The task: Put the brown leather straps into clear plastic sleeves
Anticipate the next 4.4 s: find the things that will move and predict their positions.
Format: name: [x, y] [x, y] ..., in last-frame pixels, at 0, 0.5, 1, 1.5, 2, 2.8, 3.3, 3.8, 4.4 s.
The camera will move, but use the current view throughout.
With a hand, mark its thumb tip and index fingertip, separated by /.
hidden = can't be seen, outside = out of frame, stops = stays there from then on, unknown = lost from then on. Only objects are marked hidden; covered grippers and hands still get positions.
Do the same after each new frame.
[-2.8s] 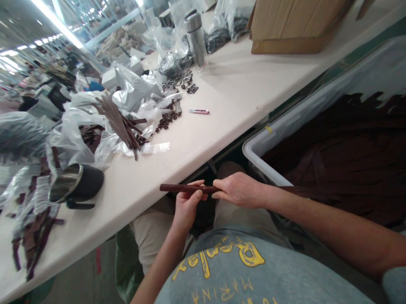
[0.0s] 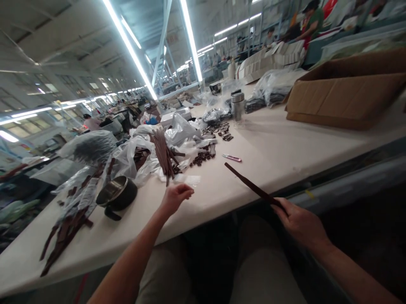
long brown leather strap: [259, 191] [256, 191] [246, 205] [239, 222] [232, 235] [231, 256] [237, 255] [236, 249] [229, 247]
small brown leather loop: hidden [199, 160] [213, 216] [200, 224] [203, 235] [221, 254] [232, 255] [230, 250] [216, 244]
left hand: [193, 190]/[191, 195] [200, 163]/[202, 162] [211, 212]/[213, 210] [200, 225]/[200, 220] [201, 237]/[203, 229] [221, 257]/[224, 246] [229, 255]/[231, 248] [228, 245]/[229, 248] [216, 241]/[214, 244]
right hand: [273, 204]/[271, 203] [273, 205]/[268, 203] [258, 210]/[252, 205] [255, 227]/[250, 228] [253, 234]/[252, 238] [236, 256]/[241, 267] [240, 254]/[247, 266] [235, 252]/[236, 252] [237, 253]/[247, 255]

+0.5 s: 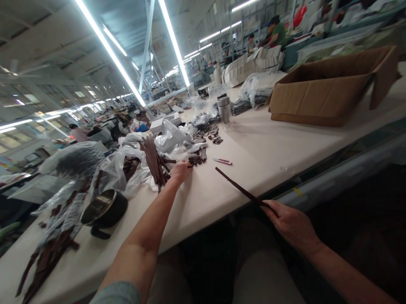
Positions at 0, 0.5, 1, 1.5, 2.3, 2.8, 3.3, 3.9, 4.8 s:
long brown leather strap: [247, 194] [238, 210] [231, 230] [225, 244] [226, 267] [231, 265] [231, 258] [224, 257] [226, 256]
small brown leather loop: [190, 166] [205, 226] [192, 237] [196, 248] [216, 266] [227, 265] [224, 260] [210, 255] [214, 254]
left hand: [192, 169]/[193, 168] [203, 221]/[205, 219] [192, 237]/[192, 231] [194, 250]/[195, 240] [215, 270]/[218, 257] [223, 267]/[226, 258] [222, 256]/[224, 258] [210, 252]/[209, 255] [214, 258]/[210, 247]
right hand: [264, 207]/[259, 205] [250, 215]/[245, 209] [246, 234]/[243, 235] [245, 241]/[245, 245] [230, 267]/[236, 278] [234, 264]/[243, 276] [229, 262]/[231, 261] [232, 263]/[242, 263] [234, 267]/[235, 259]

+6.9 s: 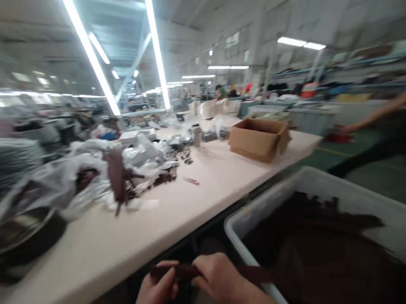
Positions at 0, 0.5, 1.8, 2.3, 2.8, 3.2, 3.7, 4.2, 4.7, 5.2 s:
long brown leather strap: [185, 272] [196, 243] [199, 233] [180, 236] [132, 252] [138, 242] [171, 290] [169, 287] [157, 287] outside
clear plastic sleeve: hidden hidden [139, 203] [115, 248] [118, 263] [118, 255] [128, 260] [131, 261] [120, 259] [94, 275]
left hand: [173, 271]/[176, 270] [148, 244]/[152, 240] [149, 202]/[151, 203] [125, 287]/[133, 280] [126, 298]/[129, 300] [136, 278]/[143, 275] [140, 267]/[139, 271] [135, 263]/[137, 270] [139, 279]/[145, 278] [119, 295]/[128, 289]
right hand: [191, 285]/[191, 285] [198, 249]/[201, 254] [200, 241]/[202, 244] [174, 252]/[176, 252] [132, 274]/[129, 266] [134, 260]/[137, 258] [184, 301]/outside [177, 297]/[184, 300] [162, 299]/[165, 300] outside

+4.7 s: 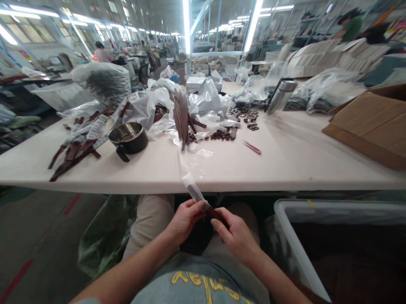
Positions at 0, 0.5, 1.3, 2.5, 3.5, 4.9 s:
long brown leather strap: [211, 213] [202, 221] [196, 222] [199, 226] [199, 219] [201, 220]
clear plastic sleeve: [188, 181] [173, 181] [176, 181] [206, 187] [170, 193] [174, 191]
left hand: [202, 201]/[202, 202] [188, 201]/[190, 201] [188, 206]/[193, 203] [198, 221]/[205, 223] [192, 208]/[199, 204] [196, 216]/[198, 213]
right hand: [215, 222]/[214, 223] [211, 234]/[215, 249] [201, 235]/[201, 246] [200, 237]/[200, 249] [202, 228]/[201, 224] [200, 225]/[200, 238]

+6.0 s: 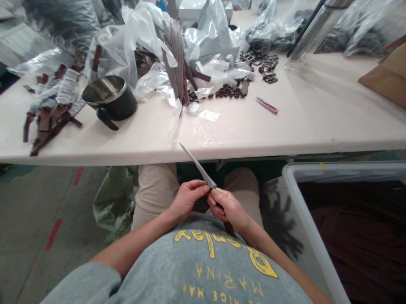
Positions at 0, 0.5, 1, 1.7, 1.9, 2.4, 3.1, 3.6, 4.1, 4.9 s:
long brown leather strap: [213, 187] [208, 186] [211, 188] [208, 189] [207, 188] [205, 187] [197, 190] [201, 189] [200, 181] [207, 186]
clear plastic sleeve: [190, 155] [175, 158] [179, 157] [172, 162] [176, 159] [170, 163] [199, 154] [205, 155] [187, 149] [185, 161]
left hand: [212, 189]/[213, 187] [207, 186]/[209, 182] [213, 190]/[215, 183] [207, 190]/[209, 185] [203, 185]/[205, 179] [211, 190]/[213, 188] [196, 191]/[194, 206] [201, 190]/[198, 206] [203, 183]/[206, 192] [209, 188]/[211, 191]
right hand: [212, 188]/[215, 205] [206, 191]/[204, 199] [210, 192]/[209, 196] [213, 195]/[214, 204] [213, 194]/[212, 201] [213, 193]/[209, 198] [205, 184]/[199, 185] [210, 185]/[206, 192] [211, 202]/[208, 194] [210, 194]/[208, 198]

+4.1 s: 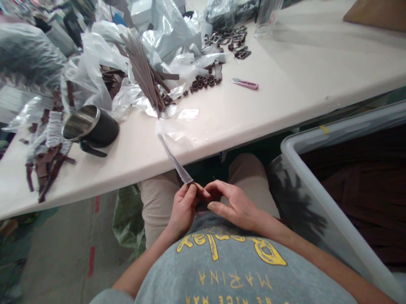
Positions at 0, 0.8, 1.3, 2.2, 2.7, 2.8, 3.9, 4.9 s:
long brown leather strap: [193, 185] [203, 187] [200, 192] [199, 187] [200, 188] [200, 188] [200, 184] [197, 184]
clear plastic sleeve: [171, 156] [175, 168] [171, 174] [181, 171] [183, 176] [186, 178] [189, 176] [199, 185]
left hand: [196, 186]/[202, 193] [204, 189]/[208, 190] [200, 195]/[206, 192] [197, 193]/[200, 190] [199, 190]/[202, 190] [198, 188]/[203, 186] [193, 181]/[199, 181] [188, 179]/[195, 175]
right hand: [208, 203]/[205, 195] [208, 194]/[208, 198] [205, 198]/[212, 205] [212, 204]/[210, 201] [208, 202]/[216, 208] [207, 200]/[215, 206] [211, 196]/[217, 203] [210, 198]/[211, 201]

